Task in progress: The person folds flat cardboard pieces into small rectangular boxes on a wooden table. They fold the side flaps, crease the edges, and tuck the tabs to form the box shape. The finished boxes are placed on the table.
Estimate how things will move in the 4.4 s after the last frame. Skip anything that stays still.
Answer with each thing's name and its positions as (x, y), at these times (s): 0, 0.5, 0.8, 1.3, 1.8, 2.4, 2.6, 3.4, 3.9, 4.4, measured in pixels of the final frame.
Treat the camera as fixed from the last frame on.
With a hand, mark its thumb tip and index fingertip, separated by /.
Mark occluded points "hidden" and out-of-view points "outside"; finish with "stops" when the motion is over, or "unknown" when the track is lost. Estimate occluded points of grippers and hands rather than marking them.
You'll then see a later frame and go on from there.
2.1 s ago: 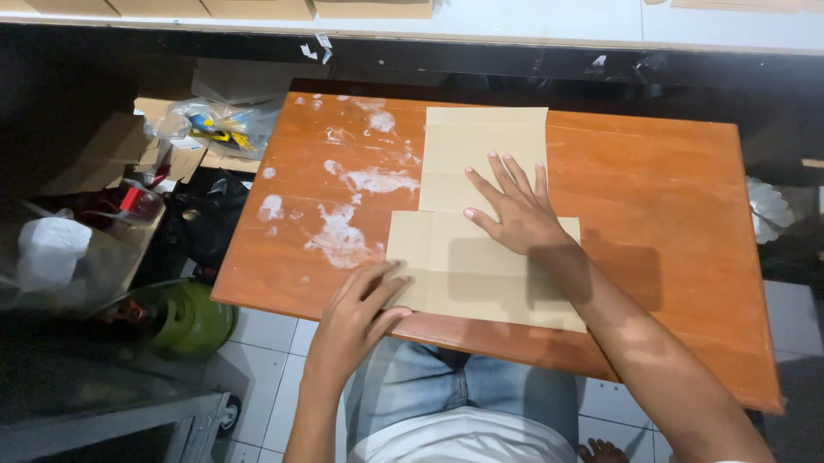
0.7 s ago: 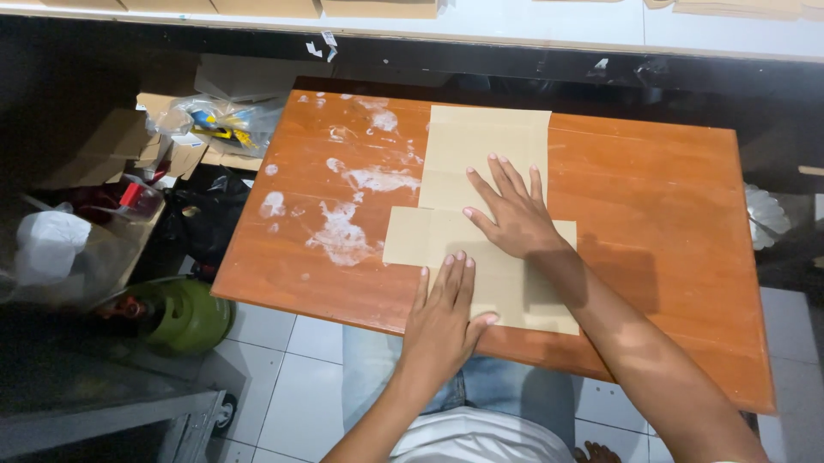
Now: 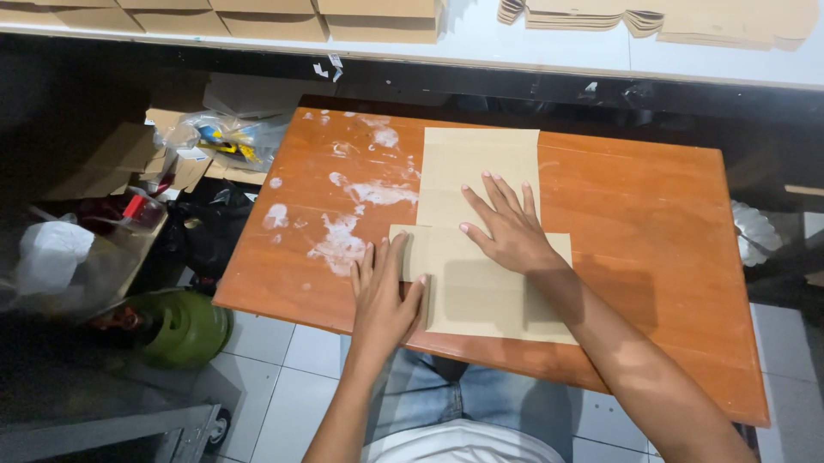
left hand: (425, 279)/(404, 233) (465, 296)/(454, 255) (467, 293)/(453, 261) (464, 305)/(454, 270) (451, 295)/(445, 293) (445, 250)/(414, 208) (455, 251)/(445, 213) (465, 269)/(445, 235) (465, 271)/(448, 241) (459, 268)/(446, 243)
right hand: (460, 226)/(461, 190) (463, 225)/(460, 191) (446, 244)/(431, 224) (448, 262)/(427, 242) (468, 220)/(474, 181) (457, 226)/(465, 190) (458, 224)/(465, 189) (435, 236)/(432, 205) (432, 210)/(433, 180) (416, 205)/(404, 175)

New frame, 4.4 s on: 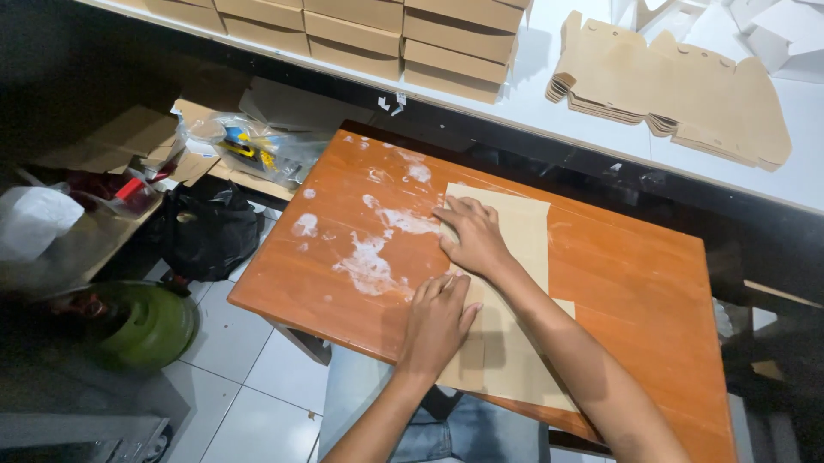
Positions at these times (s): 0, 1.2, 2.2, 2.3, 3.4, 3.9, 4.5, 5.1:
left hand: (479, 306)/(468, 281) (473, 281)/(440, 236) (484, 247)/(472, 223) (487, 249)/(475, 229) (496, 266)/(467, 233) (496, 264)/(467, 232) (495, 266)/(465, 233) (486, 230)/(469, 234)
right hand: (442, 240)/(434, 211) (481, 202)/(473, 192) (480, 208)/(460, 198) (484, 209)/(462, 197) (476, 229)/(469, 231) (463, 218)/(467, 201) (455, 212)/(461, 205) (514, 226)/(544, 194)

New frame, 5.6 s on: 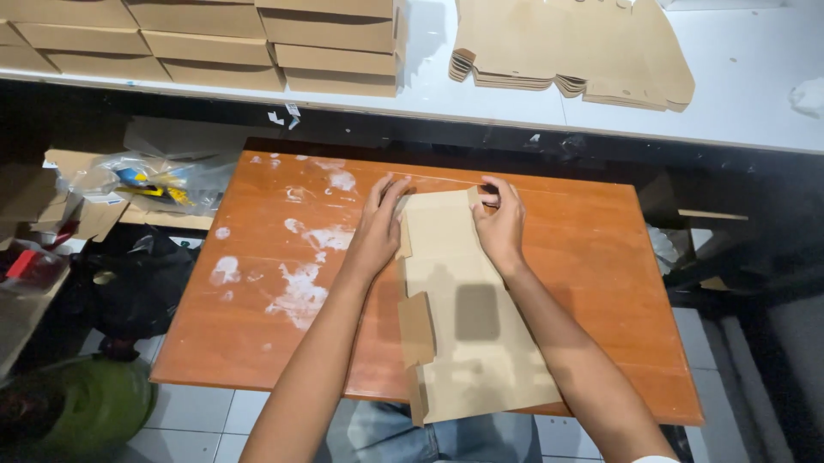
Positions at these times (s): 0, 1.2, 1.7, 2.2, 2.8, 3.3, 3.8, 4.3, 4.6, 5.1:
left hand: (397, 220)/(412, 183) (420, 223)/(425, 203) (418, 225)/(423, 204) (420, 230)/(433, 207) (425, 228)/(434, 214) (424, 229)/(431, 215) (420, 234)/(423, 212) (421, 233)/(424, 215) (419, 231)/(423, 215) (419, 230)/(416, 210)
right hand: (476, 210)/(484, 175) (451, 220)/(455, 186) (472, 227)/(484, 187) (464, 228)/(461, 195) (459, 233)/(446, 213) (478, 300)/(471, 273) (479, 288)/(510, 233) (482, 274)/(486, 242) (489, 290)/(474, 270) (506, 335)/(523, 294)

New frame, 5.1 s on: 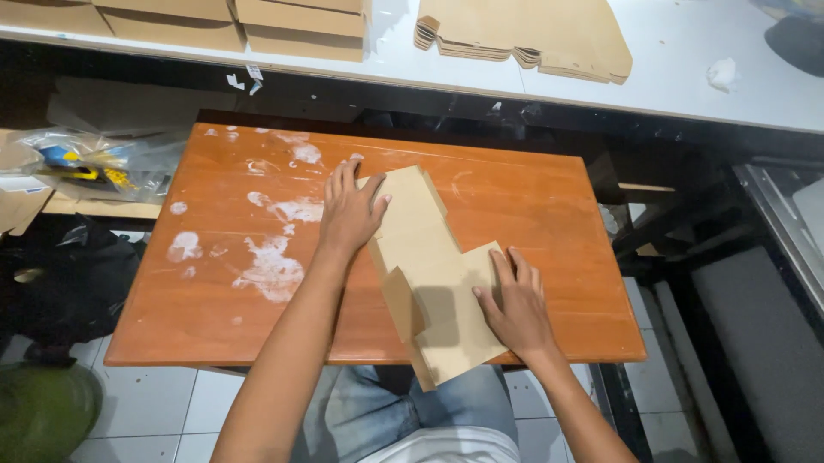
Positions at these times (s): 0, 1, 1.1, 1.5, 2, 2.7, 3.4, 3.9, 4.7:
brown cardboard box blank: (431, 268) (423, 267) (424, 267) (427, 267) (432, 268) (424, 265) (432, 270) (441, 268) (414, 248)
left hand: (388, 198)/(384, 179) (386, 196)/(379, 176) (385, 196)/(379, 177) (381, 194)/(376, 177) (380, 193)/(376, 175) (379, 195)/(376, 178) (362, 180)/(359, 154) (451, 366)/(445, 312) (387, 299)/(363, 243)
right hand: (476, 290)/(490, 252) (450, 288)/(453, 256) (455, 290)/(455, 260) (494, 348)/(483, 317) (504, 350)/(541, 291) (451, 378)/(472, 314) (511, 387)/(521, 371) (511, 313)/(486, 254) (464, 250)/(442, 233)

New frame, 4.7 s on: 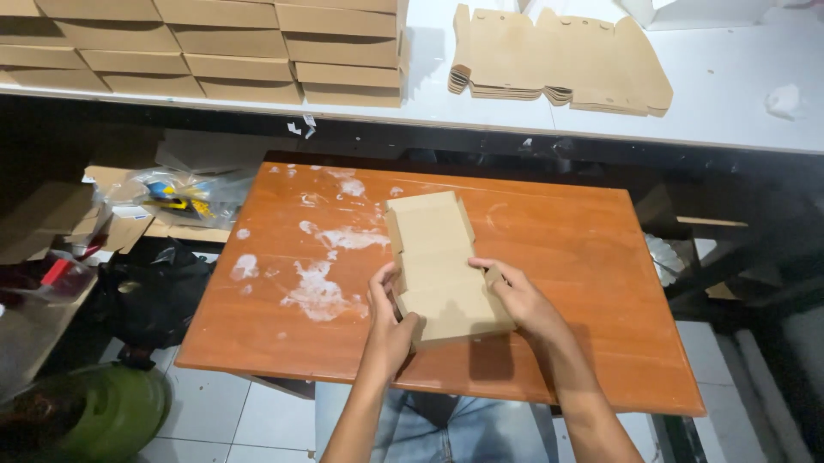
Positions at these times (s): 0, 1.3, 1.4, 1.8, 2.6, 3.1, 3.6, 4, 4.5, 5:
brown cardboard box blank: (442, 273) (457, 309) (463, 297) (456, 288) (449, 293) (451, 297) (455, 296) (464, 309) (466, 301) (455, 304)
left hand: (413, 320)/(394, 266) (430, 295)/(400, 255) (423, 287)/(400, 252) (408, 273)/(397, 232) (381, 268)/(377, 248) (375, 256)/(381, 243) (393, 268)/(395, 240) (413, 281)/(427, 264) (405, 275)/(420, 257) (394, 283)/(417, 261)
right hand: (491, 276)/(471, 260) (492, 281)/(483, 282) (489, 273)/(490, 298) (496, 277)/(519, 228) (513, 257)/(514, 232) (514, 260)/(515, 235) (515, 263)/(510, 241) (523, 279)/(517, 244) (504, 344)/(509, 282) (493, 345)/(507, 267)

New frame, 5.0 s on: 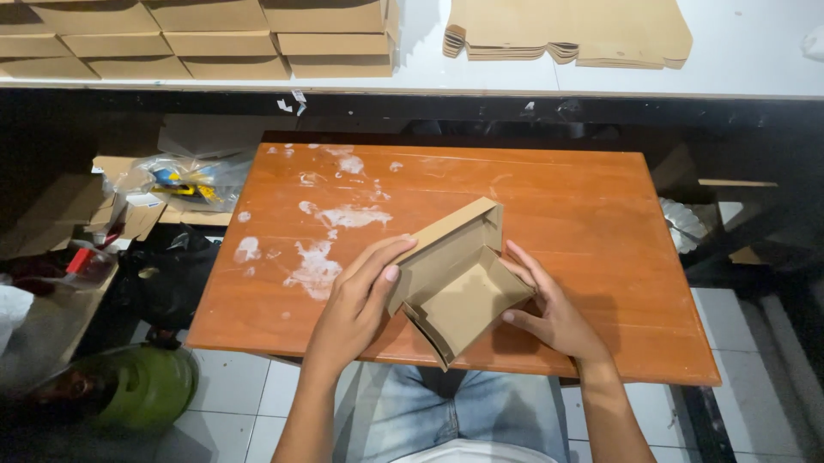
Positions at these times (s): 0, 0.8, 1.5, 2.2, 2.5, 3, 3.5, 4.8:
brown cardboard box blank: (457, 280) (427, 273) (428, 273) (475, 296) (472, 310) (461, 308) (469, 310) (459, 299)
left hand: (389, 262)/(414, 238) (339, 224)/(356, 208) (348, 229)/(368, 215) (415, 343)/(441, 315) (431, 360)/(439, 342) (418, 350)/(435, 327) (428, 352)/(443, 326) (436, 354)/(431, 341)
right hand: (499, 321)/(512, 241) (489, 303)/(495, 254) (489, 305)/(493, 259) (496, 292)/(511, 249) (525, 281)/(518, 269) (516, 320)/(505, 274) (522, 316)/(512, 280) (524, 316)/(516, 286)

